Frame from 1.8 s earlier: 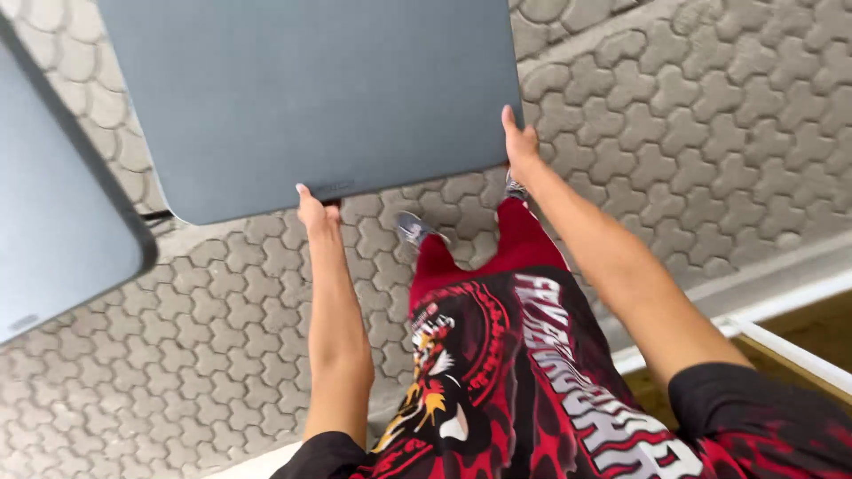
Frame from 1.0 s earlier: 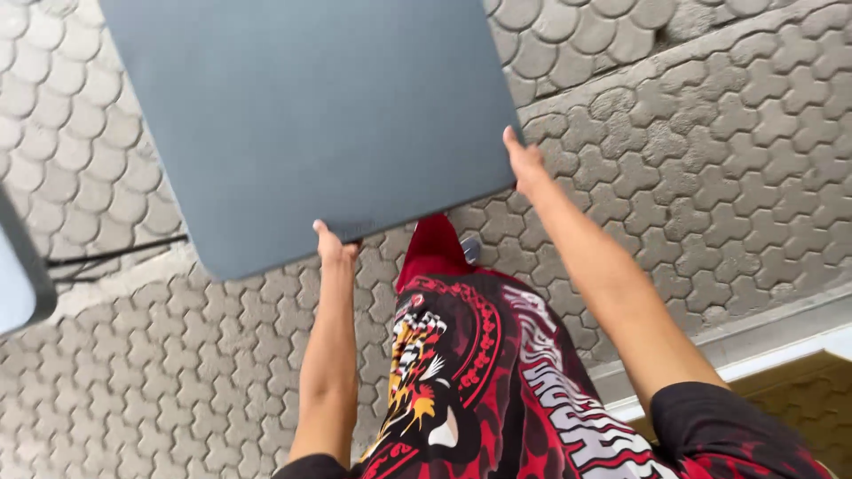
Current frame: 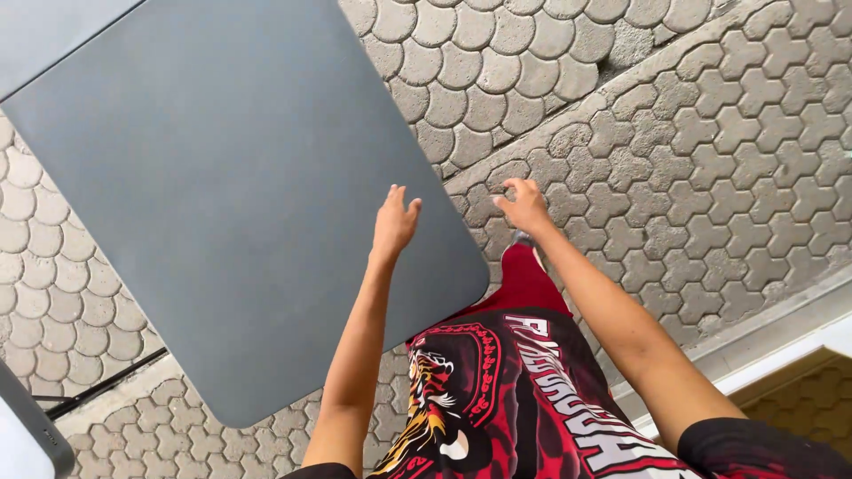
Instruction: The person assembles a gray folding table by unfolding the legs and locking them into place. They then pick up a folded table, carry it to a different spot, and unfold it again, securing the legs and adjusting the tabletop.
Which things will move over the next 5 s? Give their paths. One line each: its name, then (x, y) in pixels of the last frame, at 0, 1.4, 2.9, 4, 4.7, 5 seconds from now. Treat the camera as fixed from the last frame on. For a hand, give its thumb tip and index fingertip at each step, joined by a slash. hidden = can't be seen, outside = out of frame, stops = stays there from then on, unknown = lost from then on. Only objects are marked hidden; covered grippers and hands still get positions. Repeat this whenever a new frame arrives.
gray open folding table: (220, 160) (220, 160) outside outside outside (203, 72)
left hand: (418, 203)/(402, 190) outside outside outside outside outside
right hand: (496, 202)/(505, 185) (592, 19)/(594, 28) outside outside outside outside

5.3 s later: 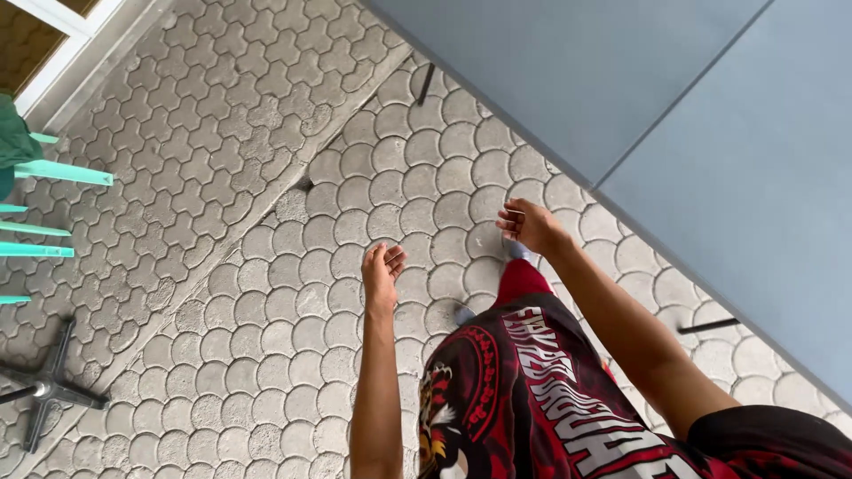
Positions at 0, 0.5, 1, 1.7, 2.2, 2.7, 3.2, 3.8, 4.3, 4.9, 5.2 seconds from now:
gray open folding table: (692, 100) (692, 100) (692, 100) (692, 100) (692, 100) outside outside outside outside outside outside
left hand: (381, 242)/(382, 243) (312, 126)/(316, 129) (223, 34)/(231, 40) outside outside outside outside outside outside outside outside
right hand: (513, 198)/(507, 205) (449, 95)/(445, 100) outside/(380, 8) outside outside outside outside outside outside outside outside

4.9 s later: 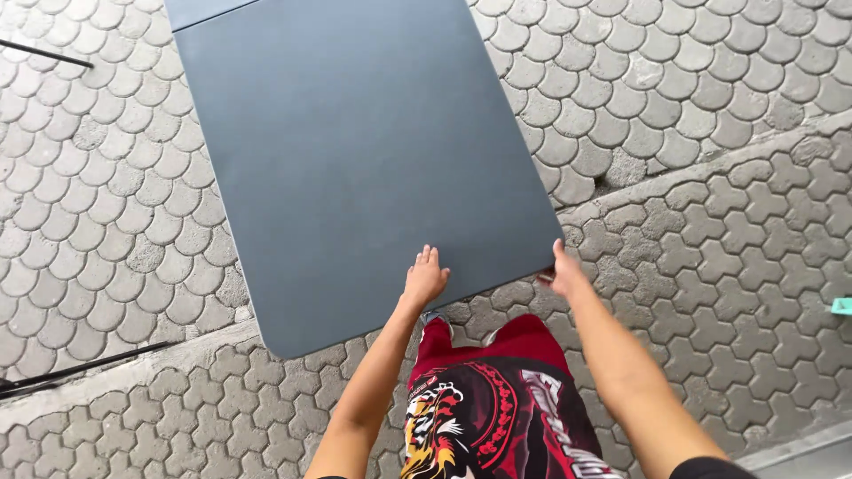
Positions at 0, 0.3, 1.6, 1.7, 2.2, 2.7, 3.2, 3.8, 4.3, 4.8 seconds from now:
gray open folding table: (359, 146) (361, 120) (360, 107) (360, 107) (360, 107) outside outside outside outside outside
left hand: (447, 271)/(433, 250) (461, 264)/(444, 238) (520, 128)/(479, 153) (518, 87)/(486, 104) (479, 23)/(465, 38) (444, 50)/(445, 64) (437, 39)/(440, 50) (431, 41)/(438, 68) (481, 32)/(481, 47) (473, 39)/(479, 53)
right hand: (558, 235)/(552, 250) (550, 234)/(543, 253) (610, 31)/(606, 36) (602, 3)/(598, 10) outside outside outside outside outside outside

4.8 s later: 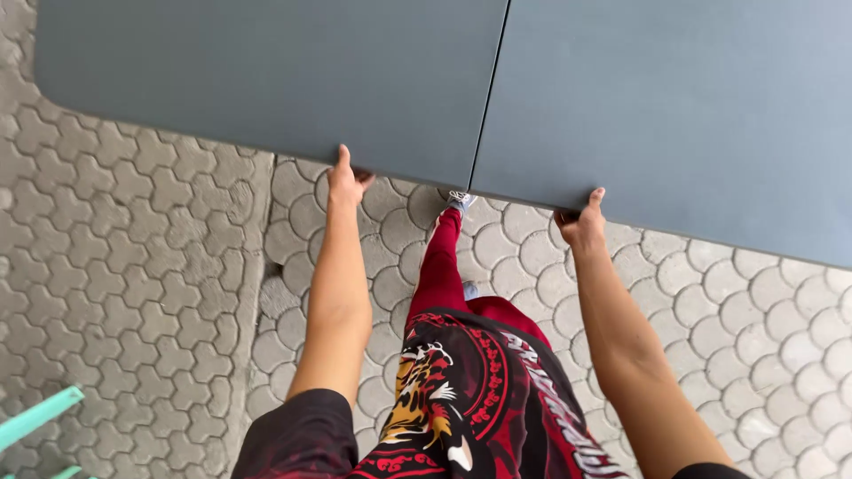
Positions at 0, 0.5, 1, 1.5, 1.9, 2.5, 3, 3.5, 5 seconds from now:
gray open folding table: (490, 80) (488, 9) (488, 9) (488, 9) (488, 9) hidden hidden hidden hidden
left hand: (342, 141)/(350, 159) (393, 228)/(389, 223) (469, 159)/(470, 154) (695, 195)/(666, 193) (766, 381)/(762, 380) outside outside outside outside
right hand: (604, 185)/(588, 199) (559, 232)/(551, 234) (622, 203)/(612, 202) (727, 383)/(722, 375) outside outside outside outside outside

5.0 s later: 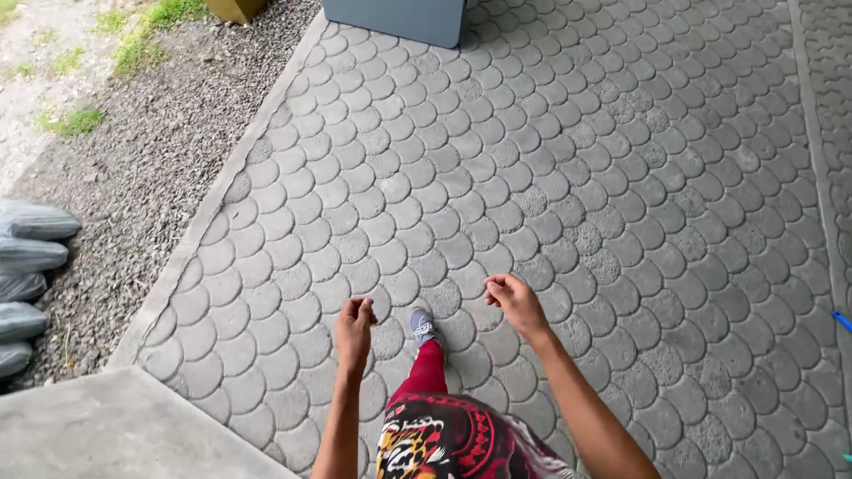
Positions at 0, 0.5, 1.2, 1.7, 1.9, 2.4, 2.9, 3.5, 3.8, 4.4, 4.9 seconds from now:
gray folded table with black handle: (394, 17) (394, 17) (394, 17) (394, 17) (394, 17) (394, 17) outside outside outside outside outside
left hand: (366, 302)/(372, 305) (397, 85)/(401, 90) outside outside outside outside outside outside outside outside outside
right hand: (489, 286)/(485, 283) (501, 132)/(497, 135) outside outside outside outside outside outside outside outside outside

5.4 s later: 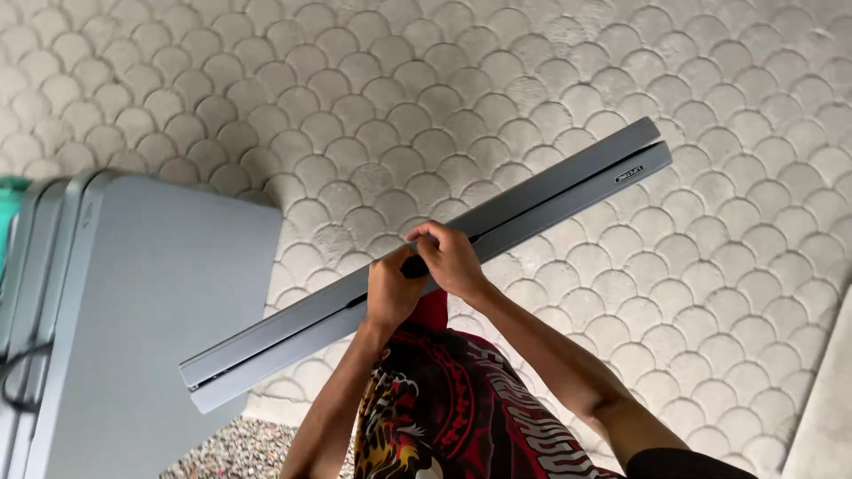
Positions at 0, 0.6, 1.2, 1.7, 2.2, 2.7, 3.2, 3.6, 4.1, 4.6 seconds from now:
gray folded table with black handle: (433, 261) (613, 177) (823, 118) outside outside outside outside outside outside outside
left hand: (423, 269)/(419, 267) (713, 112)/(703, 111) outside outside outside outside outside outside outside outside
right hand: (424, 242)/(411, 242) (721, 100)/(709, 94) outside outside outside outside outside outside outside outside

